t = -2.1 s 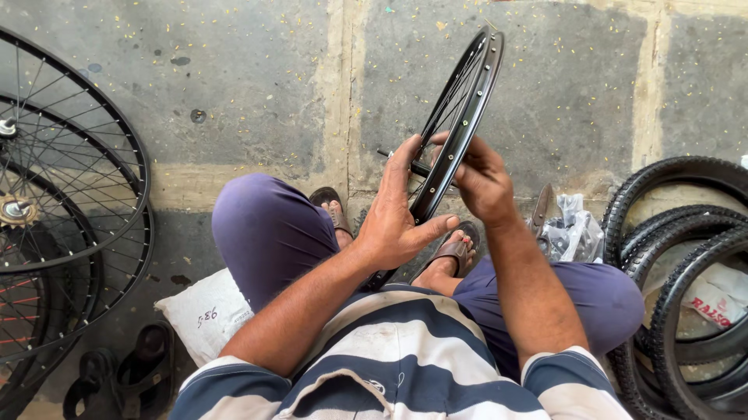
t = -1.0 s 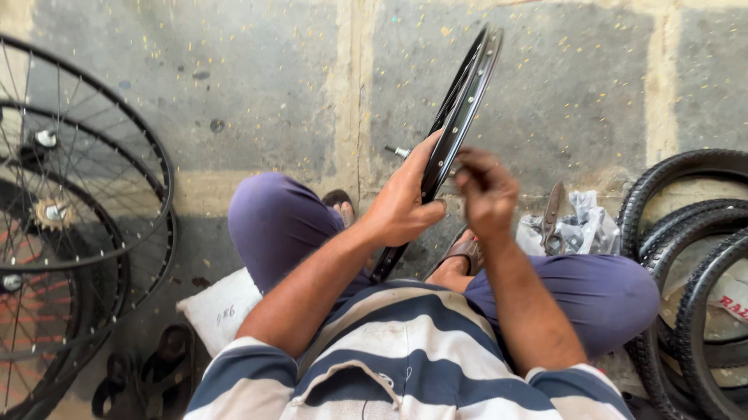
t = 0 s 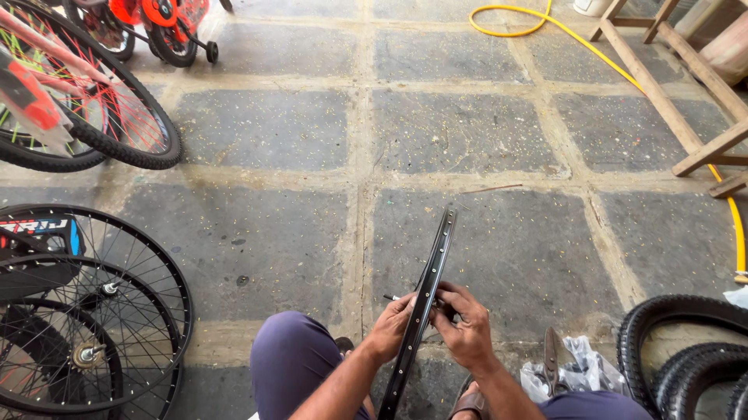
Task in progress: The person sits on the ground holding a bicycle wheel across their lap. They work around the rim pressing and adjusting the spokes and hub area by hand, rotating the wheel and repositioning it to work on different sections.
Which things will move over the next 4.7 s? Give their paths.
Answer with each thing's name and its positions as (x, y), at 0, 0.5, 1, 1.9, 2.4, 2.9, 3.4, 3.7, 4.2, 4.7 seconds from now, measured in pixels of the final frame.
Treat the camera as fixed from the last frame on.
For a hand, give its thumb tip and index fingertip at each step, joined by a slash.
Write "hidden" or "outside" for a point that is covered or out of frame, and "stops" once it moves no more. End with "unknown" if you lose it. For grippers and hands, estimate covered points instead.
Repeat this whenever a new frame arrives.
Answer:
black spoked bicycle wheel: (423, 313) (424, 308) (427, 311) (428, 316) (424, 326) (414, 334) (425, 319) (430, 315) (428, 307) (423, 316)
left hand: (417, 300)/(434, 300) (418, 294)/(432, 299) (426, 304)/(443, 305) (416, 313)/(437, 325) (425, 320)/(440, 318) (414, 315)/(429, 311) (430, 310)/(446, 331) (431, 311)/(452, 330) (399, 289)/(436, 295) (421, 314)/(420, 281)
right hand: (430, 312)/(434, 292) (424, 302)/(436, 292) (431, 325)/(426, 297) (421, 323)/(434, 311) (434, 334)/(429, 306) (405, 315)/(432, 326) (436, 336)/(428, 303) (454, 331)/(438, 303) (440, 318)/(435, 298) (433, 309)/(436, 299)

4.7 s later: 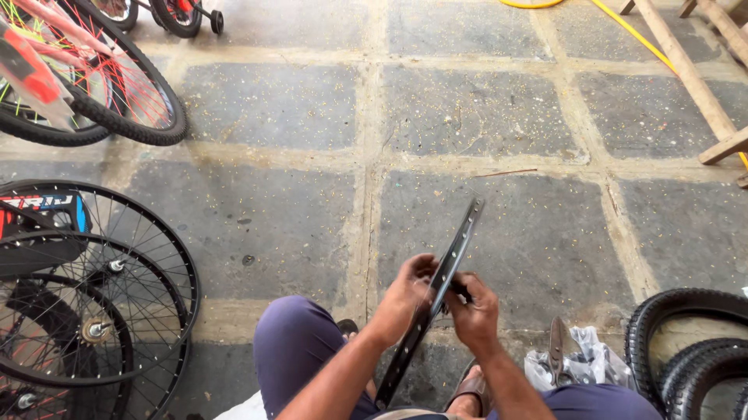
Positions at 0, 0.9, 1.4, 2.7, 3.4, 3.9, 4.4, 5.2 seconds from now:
black spoked bicycle wheel: (434, 296) (434, 300) (437, 297) (432, 288) (436, 295) (434, 306) (420, 311) (432, 297)
left hand: (434, 294)/(432, 260) (454, 329)/(418, 262) (456, 340)/(421, 274) (453, 334)/(416, 269) (432, 378)/(419, 315) (440, 342)/(431, 278) (421, 301)/(439, 287) (428, 300)/(446, 294)
right hand: (444, 289)/(447, 280) (452, 284)/(437, 269) (439, 305)/(438, 290) (440, 305)/(437, 281) (454, 294)/(445, 290) (453, 307)/(452, 294) (436, 316)/(443, 287) (423, 295)/(444, 299)

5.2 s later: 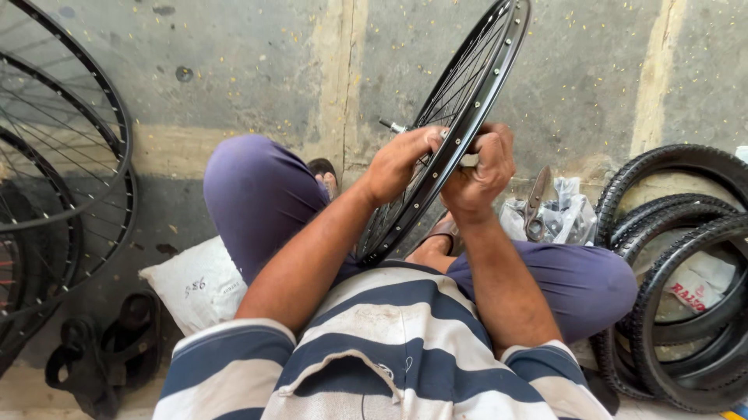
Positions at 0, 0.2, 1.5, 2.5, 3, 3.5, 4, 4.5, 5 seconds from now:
black spoked bicycle wheel: (439, 140) (441, 136) (445, 134) (436, 130) (436, 127) (435, 127) (431, 132) (435, 126) (443, 124)
small metal spoke wrench: (469, 160) (471, 158) (487, 148) (483, 111) hidden hidden hidden (458, 146) (456, 144)
left hand: (433, 143)/(454, 136) (438, 138)/(463, 135) (427, 102)/(469, 125) (429, 191)/(430, 118) (427, 190)/(419, 98) (430, 190)/(412, 98) (437, 207)/(426, 117) (448, 204)/(429, 112) (445, 200)/(433, 116)
right hand: (430, 138)/(458, 146) (452, 156)/(461, 122) (456, 161)/(457, 116) (481, 118)/(488, 100) (465, 129)/(440, 117) (426, 142)/(436, 119) (452, 150)/(452, 130) (432, 136)/(446, 119) (435, 142)/(421, 112)

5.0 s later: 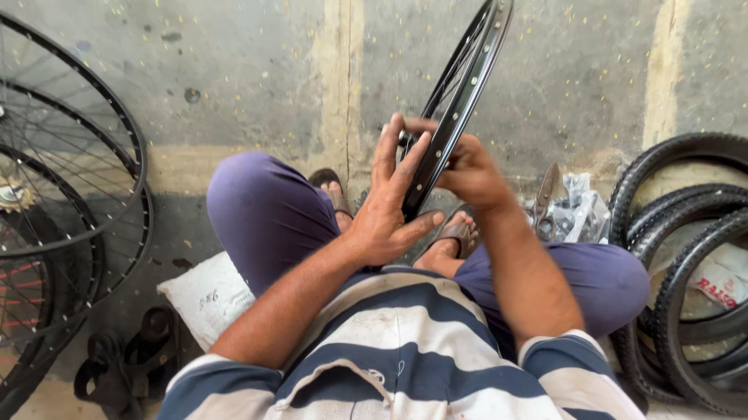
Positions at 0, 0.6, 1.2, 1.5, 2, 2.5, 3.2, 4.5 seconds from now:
left hand: (442, 217)/(424, 137) (441, 211)/(415, 127) (440, 213)/(386, 122) (441, 217)/(393, 126) (440, 214)/(390, 125) (442, 212)/(395, 126) (444, 212)/(402, 127) (415, 238)/(415, 176)
right hand: (431, 160)/(417, 130) (424, 147)/(445, 132) (439, 147)/(425, 129) (429, 168)/(428, 135) (439, 153)/(433, 138) (416, 145)/(451, 149) (419, 145)/(458, 146) (455, 152)/(457, 140)

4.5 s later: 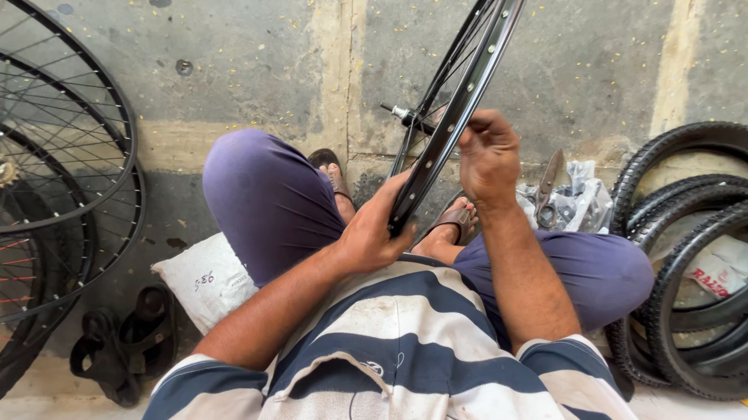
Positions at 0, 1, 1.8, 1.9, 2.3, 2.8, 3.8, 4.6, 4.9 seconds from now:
black spoked bicycle wheel: (442, 126) (432, 130) (434, 122) (436, 121) (439, 118) (429, 114) (433, 107) (429, 102) (434, 105)
left hand: (419, 222)/(422, 158) (407, 134)/(440, 129) (406, 99)/(457, 119) (408, 98)/(452, 126) (428, 134)/(458, 124) (426, 112)/(435, 116) (432, 105)/(463, 116) (392, 82)/(440, 128) (401, 61)/(432, 57)
right hand: (464, 133)/(466, 121) (418, 131)/(448, 124) (433, 147)/(446, 113) (417, 132)/(449, 114) (445, 151)/(452, 115) (418, 109)/(451, 114) (450, 149)/(445, 103) (425, 119)/(450, 119) (444, 121)/(455, 111)

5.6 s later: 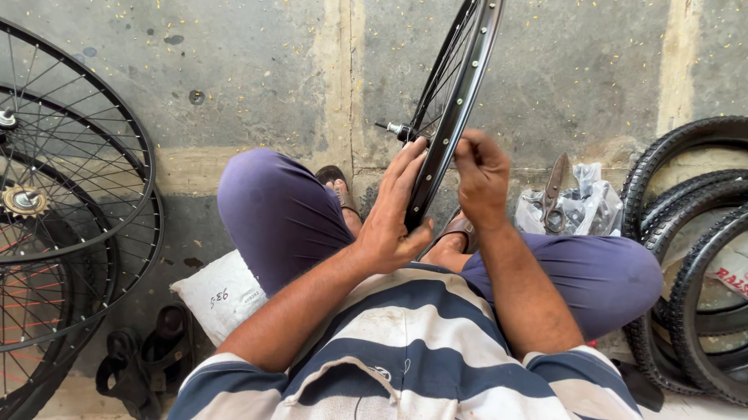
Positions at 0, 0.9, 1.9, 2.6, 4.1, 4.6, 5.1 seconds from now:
black spoked bicycle wheel: (432, 138) (440, 139) (430, 130) (432, 115) (438, 116) (437, 120) (430, 130)
small metal spoke wrench: hidden hidden (499, 113) hidden (400, 131) (400, 135) hidden
left hand: (424, 221)/(423, 152) (424, 227)/(404, 151) (440, 154)/(428, 82) (401, 95)/(390, 110) (406, 89)/(398, 104) (405, 93)/(390, 97) (447, 163)/(428, 89)
right hand: (456, 142)/(456, 135) (455, 163)/(440, 130) (525, 106)/(509, 104) (450, 91)/(446, 102) (461, 88)/(459, 99) (460, 90)/(456, 104) (448, 115)/(439, 130)

